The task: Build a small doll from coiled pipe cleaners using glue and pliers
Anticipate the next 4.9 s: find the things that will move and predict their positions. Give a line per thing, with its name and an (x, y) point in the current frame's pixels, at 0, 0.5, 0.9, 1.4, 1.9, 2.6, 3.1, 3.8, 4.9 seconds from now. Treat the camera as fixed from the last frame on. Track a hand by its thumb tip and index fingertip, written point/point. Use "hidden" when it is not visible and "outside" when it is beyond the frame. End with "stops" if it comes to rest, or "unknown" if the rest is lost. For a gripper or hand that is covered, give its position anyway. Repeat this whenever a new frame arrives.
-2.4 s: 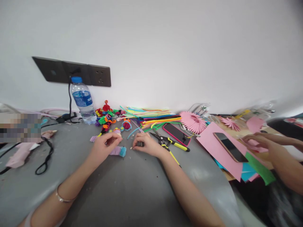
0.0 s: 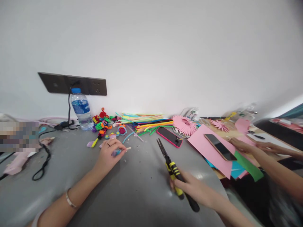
yellow and black pliers: (174, 173) (145, 184) (144, 182) (145, 181) (143, 180) (140, 181) (140, 183) (162, 162) (158, 146)
small beige pipe cleaner piece: (129, 148) (130, 150) (130, 150) (130, 149) (129, 151) (127, 151) (128, 151) (130, 149) (114, 140)
left hand: (125, 148)/(124, 150) (126, 151)/(127, 153) (127, 151)/(128, 154) (127, 150)/(128, 149) (130, 153)/(128, 162) (128, 151)/(128, 163) (128, 152)/(130, 163) (126, 150)/(132, 152) (113, 141)/(118, 145)
right hand: (173, 182)/(171, 182) (144, 200)/(141, 196) (140, 195)/(138, 183) (140, 194)/(140, 186) (143, 198)/(140, 189) (140, 200)/(137, 190) (137, 198)/(136, 189) (161, 170)/(162, 164) (113, 140)/(114, 140)

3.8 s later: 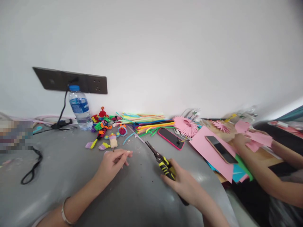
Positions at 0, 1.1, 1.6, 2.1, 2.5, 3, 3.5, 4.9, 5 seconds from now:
yellow and black pliers: (164, 165) (159, 146) stops
small beige pipe cleaner piece: (131, 152) (114, 141) (118, 143) (118, 146) (119, 148) (114, 142) stops
left hand: (127, 153)/(133, 154) (113, 143)/(118, 147) (117, 144)/(116, 145) (117, 145)/(117, 147) (119, 148)/(118, 151) (113, 142)/(112, 146) stops
right hand: (163, 174)/(163, 167) (114, 143)/(114, 142) (119, 142)/(120, 144) (119, 143)/(119, 146) (120, 147)/(121, 148) (118, 144)/(118, 142) (117, 145)/(114, 141) (117, 144)/(116, 139) (117, 144)/(115, 142)

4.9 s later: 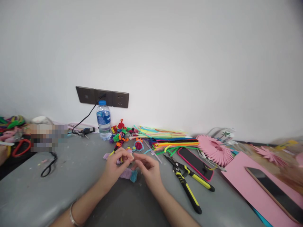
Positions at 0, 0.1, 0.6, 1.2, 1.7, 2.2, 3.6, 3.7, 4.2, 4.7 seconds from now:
yellow and lilac pipe cleaner coil: (109, 155) (109, 155) (109, 155) (109, 155) (109, 155) (109, 155) (109, 155) (109, 155) (112, 155) (116, 152)
small beige pipe cleaner piece: (134, 159) (134, 159) (134, 158) (134, 159) (133, 159) (133, 160) (145, 159) (145, 159) (145, 155) (144, 158)
left hand: (131, 157)/(131, 161) (131, 158)/(131, 161) (131, 158)/(133, 154) (131, 159)/(134, 157) (132, 158)/(133, 158) (132, 159)/(133, 158) (112, 140)/(112, 145) (114, 145)/(112, 147) (114, 157)/(109, 155) (119, 146)/(117, 150)
right hand: (135, 160)/(133, 154) (134, 160)/(132, 158) (135, 160)/(132, 159) (135, 160)/(132, 160) (134, 160)/(132, 161) (135, 159)/(133, 160) (144, 157)/(147, 159) (144, 159)/(148, 160) (145, 157)/(143, 155) (143, 158)/(146, 157)

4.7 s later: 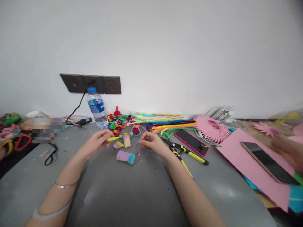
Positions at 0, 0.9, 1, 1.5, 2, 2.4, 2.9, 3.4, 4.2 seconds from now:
yellow and lilac pipe cleaner coil: (112, 139) (124, 143) (125, 144) (128, 145) (129, 147) (129, 148) (129, 148) (123, 139) (117, 133)
small beige pipe cleaner piece: (140, 142) (138, 144) (136, 142) (135, 144) (132, 144) (132, 145) (133, 145) (138, 148) (139, 148)
left hand: (113, 133)/(113, 137) (123, 140)/(121, 143) (124, 142)/(124, 143) (128, 147)/(126, 144) (129, 149)/(128, 146) (129, 148)/(129, 146) (128, 147)/(127, 145) (123, 141)/(121, 139) (117, 136)/(114, 134)
right hand: (138, 142)/(142, 141) (136, 143)/(137, 142) (135, 143)/(134, 141) (134, 143)/(135, 142) (131, 143)/(132, 145) (131, 144)/(132, 146) (132, 143)/(134, 146) (137, 149)/(138, 148) (142, 150)/(139, 150)

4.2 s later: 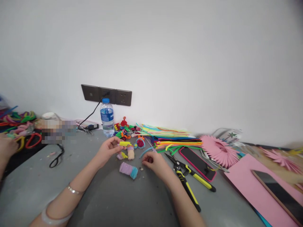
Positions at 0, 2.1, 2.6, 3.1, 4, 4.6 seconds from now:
pink hot glue gun: hidden (66, 144) (62, 141) (119, 123) (144, 146) (144, 150)
yellow and lilac pipe cleaner coil: (124, 144) (130, 147) (128, 144) (126, 142) (122, 138) (119, 139)
left hand: (124, 146)/(120, 144) (130, 150)/(128, 149) (127, 144)/(125, 144) unknown
right hand: (145, 164)/(142, 164) (46, 160)/(47, 157) (49, 156)/(55, 143) (108, 141)/(122, 136) (143, 155)/(135, 151) (140, 155)/(135, 161)

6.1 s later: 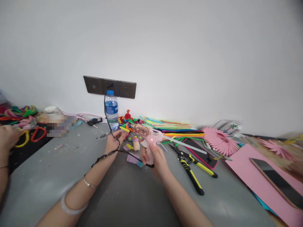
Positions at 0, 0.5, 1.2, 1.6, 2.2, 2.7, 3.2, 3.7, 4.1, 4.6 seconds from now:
pink hot glue gun: (151, 137) (69, 131) (72, 150) stops
yellow and lilac pipe cleaner coil: (124, 129) (125, 130) (127, 131) (134, 136) (137, 139) (138, 140) (138, 141) (138, 142) (138, 142) (140, 145)
small beige pipe cleaner piece: hidden hidden (146, 156) (146, 156) (146, 156) (146, 156) (147, 155) (146, 155) (147, 153) (145, 147)
right hand: (150, 142)/(141, 146) (58, 146)/(76, 124) (77, 170)/(76, 163) (153, 155)/(151, 155) (153, 151)/(151, 153) (148, 156)/(148, 156) (149, 155)/(149, 155) (148, 155)/(148, 154) (149, 152)/(149, 154) (145, 147)/(146, 150)

